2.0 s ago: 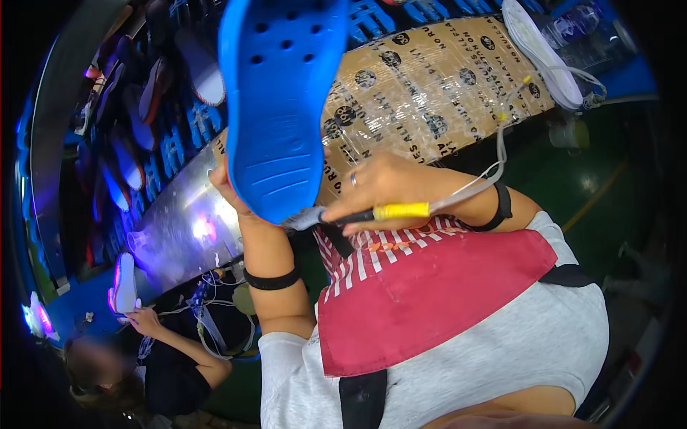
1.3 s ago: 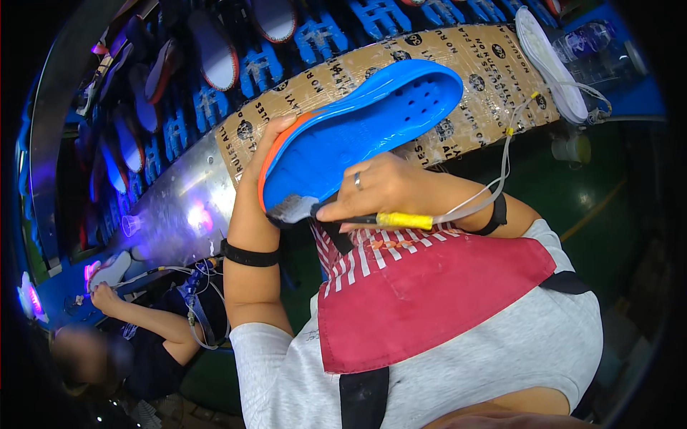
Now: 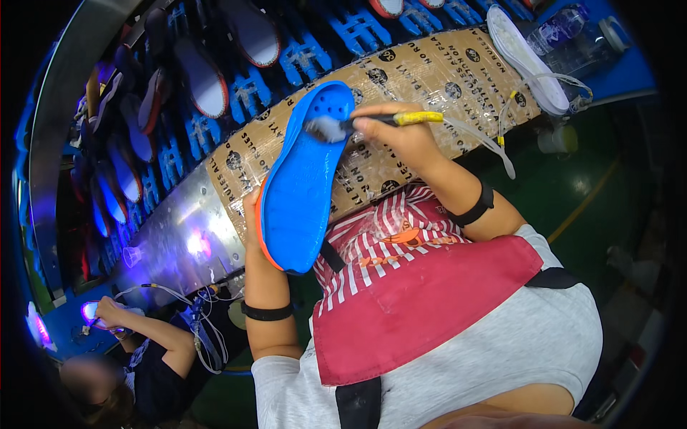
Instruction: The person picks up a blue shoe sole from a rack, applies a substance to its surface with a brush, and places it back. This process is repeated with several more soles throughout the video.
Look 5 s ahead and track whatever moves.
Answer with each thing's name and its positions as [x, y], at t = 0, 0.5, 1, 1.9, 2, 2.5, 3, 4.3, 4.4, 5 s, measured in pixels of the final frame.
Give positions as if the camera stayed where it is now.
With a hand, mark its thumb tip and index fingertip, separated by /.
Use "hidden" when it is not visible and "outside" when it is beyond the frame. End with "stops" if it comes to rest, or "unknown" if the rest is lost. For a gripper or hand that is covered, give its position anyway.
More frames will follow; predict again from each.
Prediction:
glue brush with yellow and black handle: [372, 122] [396, 194] [417, 204] [444, 239] [456, 240] [472, 247] [453, 236] [350, 202] [335, 232] [342, 212]
blue shoe sole with orange trim: [304, 177] [320, 223] [148, 107] [197, 69] [217, 52] [248, 29] [248, 29] hidden hidden hidden
blue shoe sole with orange trim: hidden hidden hidden hidden hidden [192, 74] [155, 164] [313, 203] [310, 203] [281, 185]
left hand: [258, 179]/[295, 165] [280, 263]/[321, 223] [112, 176]/[145, 113] [210, 70]/[149, 83] [220, 52]/[165, 65] [188, 91]/[172, 87] [141, 183]/[135, 185] [313, 233]/[342, 201] [305, 239]/[334, 205] [287, 214]/[313, 182]
right hand: [357, 128]/[351, 118] [385, 205]/[380, 188] [409, 213]/[402, 200] [436, 245]/[433, 235] [448, 245]/[444, 234] [465, 251]/[462, 240] [448, 243]/[442, 235] [333, 207]/[330, 191] [323, 235]/[318, 222] [327, 224]/[315, 209]

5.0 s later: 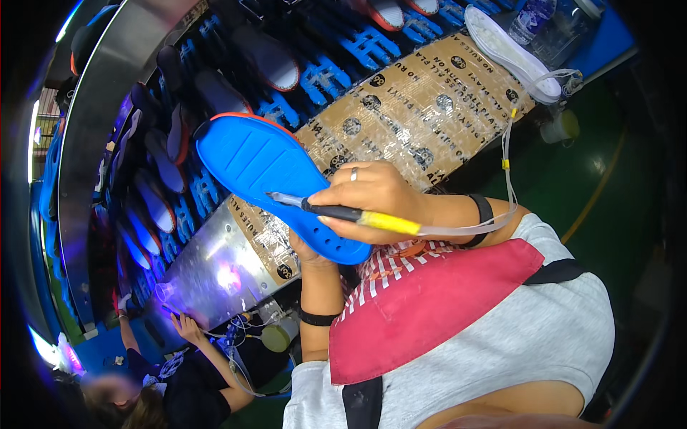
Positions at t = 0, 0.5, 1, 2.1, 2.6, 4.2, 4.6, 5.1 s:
glue brush with yellow and black handle: [342, 212] [338, 246] [353, 203] [364, 208] [371, 192] [325, 146] [318, 190] [337, 142]
blue shoe sole with orange trim: [281, 186] [258, 180] [221, 146] [333, 144] [312, 151] [290, 120] [279, 114] [273, 115]
left hand: [288, 215]/[313, 182] [263, 213]/[282, 166] [223, 182]/[247, 131] [307, 140]/[326, 137] [280, 151]/[300, 146] [272, 160]/[300, 119] [264, 164]/[302, 111] [248, 171]/[285, 113]
right hand: [328, 225]/[316, 209] [328, 257]/[314, 244] [339, 222]/[318, 210] [364, 208]/[343, 208] [367, 200]/[343, 197] [305, 159]/[295, 136] [309, 195]/[295, 181] [316, 154]/[309, 129]

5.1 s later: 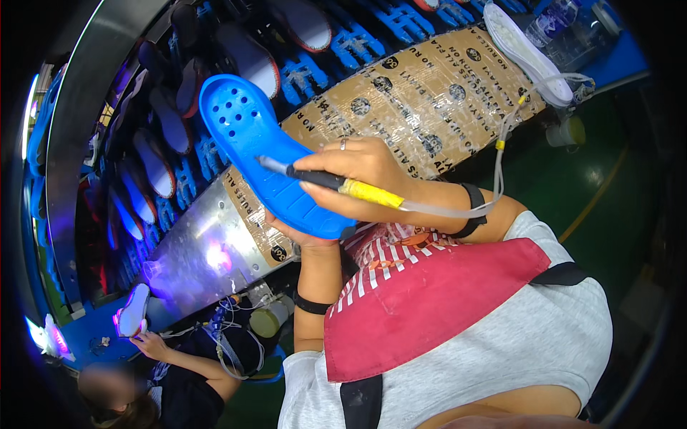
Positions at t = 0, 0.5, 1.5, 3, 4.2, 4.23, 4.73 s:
glue brush with yellow and black handle: [327, 181] [327, 216] [350, 216] [359, 244] [377, 152] [380, 148] [387, 140]
blue shoe sole with orange trim: [270, 161] [262, 158] [211, 163] [312, 194] [282, 187] [275, 183] hidden
left hand: [253, 214]/[281, 158] [251, 215]/[281, 151] [211, 233]/[237, 156] [252, 191]/[280, 179] [248, 238]/[286, 190] [243, 240]/[280, 189] unknown
right hand: [311, 194]/[302, 173] [314, 229]/[303, 213] [343, 244]/[321, 228] [367, 244]/[344, 249] [362, 166]/[353, 145] [366, 159]/[357, 139] [376, 151]/[366, 134]

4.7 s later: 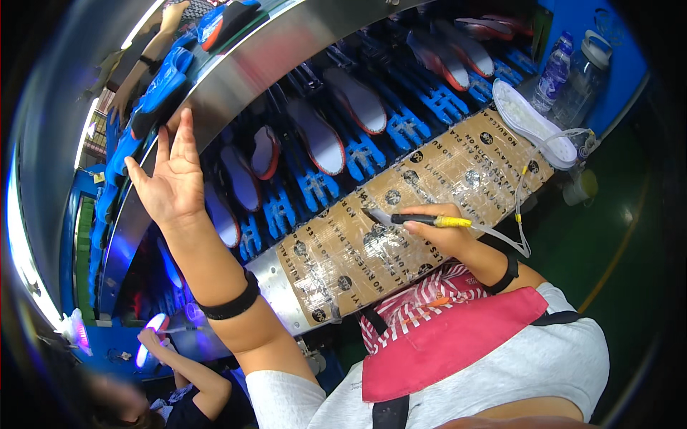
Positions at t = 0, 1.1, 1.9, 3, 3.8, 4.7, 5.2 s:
glue brush with yellow and black handle: [416, 219] [416, 233] [424, 228] [381, 275] [381, 289] [394, 300] [393, 302]
blue shoe sole with orange trim: hidden [131, 119] [145, 173] [341, 243] [305, 245] [346, 228] [370, 254]
left hand: [122, 155]/[162, 117] [145, 104]/[104, 111] [135, 230]/[143, 176] [347, 266]/[370, 241] [310, 266]/[335, 237] [320, 251]/[339, 238] [348, 252]/[362, 253]
right hand: [408, 227]/[401, 214] [409, 240]/[404, 229] [416, 235]/[411, 224] [368, 280]/[360, 268] [369, 301]/[359, 290] [394, 315]/[376, 309] [389, 305]/[372, 303]

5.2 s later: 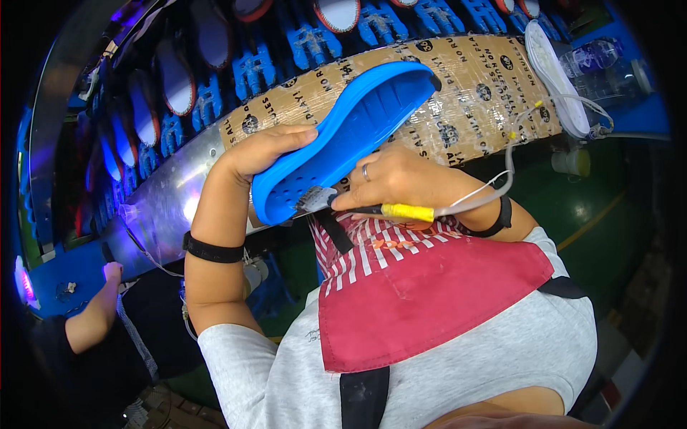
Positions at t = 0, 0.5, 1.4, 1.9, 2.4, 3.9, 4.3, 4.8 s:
glue brush with yellow and black handle: [367, 208] [378, 200] [405, 134] [385, 134] [327, 146] [356, 193] [369, 201] [369, 207]
blue shoe sole with orange trim: [343, 137] [325, 154] [262, 138] [301, 134] [302, 116] [229, 100] [233, 85] [344, 114]
left hand: [314, 130]/[331, 135] [297, 145]/[311, 153] [210, 172]/[251, 125] [266, 171]/[309, 134] [292, 159]/[314, 119] [216, 177]/[258, 101] [204, 180]/[265, 97] [256, 121]/[307, 99]
right hand: [360, 211]/[340, 206] [373, 211]/[350, 206] [391, 151]/[381, 125] [360, 148]/[352, 123] [312, 155]/[304, 134] [346, 220]/[323, 197] [365, 229]/[340, 212] [362, 230]/[343, 215]

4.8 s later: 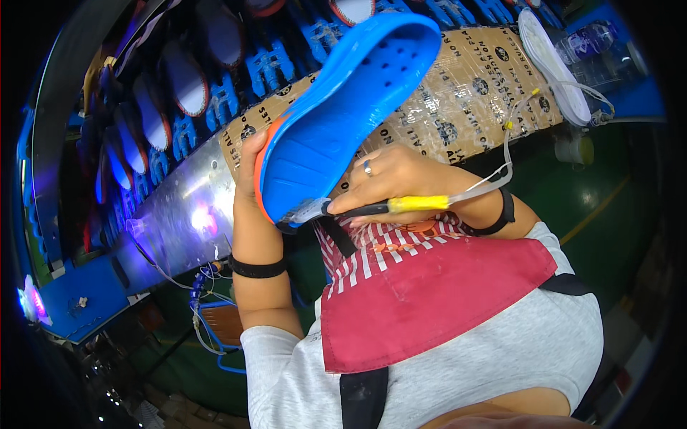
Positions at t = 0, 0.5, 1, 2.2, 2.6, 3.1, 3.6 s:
glue brush with yellow and black handle: [367, 209] [372, 220] [363, 165] [415, 108] [439, 79] [364, 55] [476, 26]
blue shoe sole with orange trim: [338, 118] [334, 147] [325, 155] [264, 137] [281, 139] [361, 147] [185, 32]
left hand: [251, 131]/[302, 106] [276, 131]/[306, 130] [263, 159]/[303, 141] [262, 188]/[241, 148] [257, 191]/[272, 145] [324, 178]/[348, 150] [118, 192]/[189, 71]
right hand: [362, 232]/[341, 218] [370, 219]/[348, 223] [352, 183]/[342, 166] [400, 114]/[399, 90] [423, 79]/[423, 52] [341, 77]/[344, 39] [457, 23]/[468, 2]

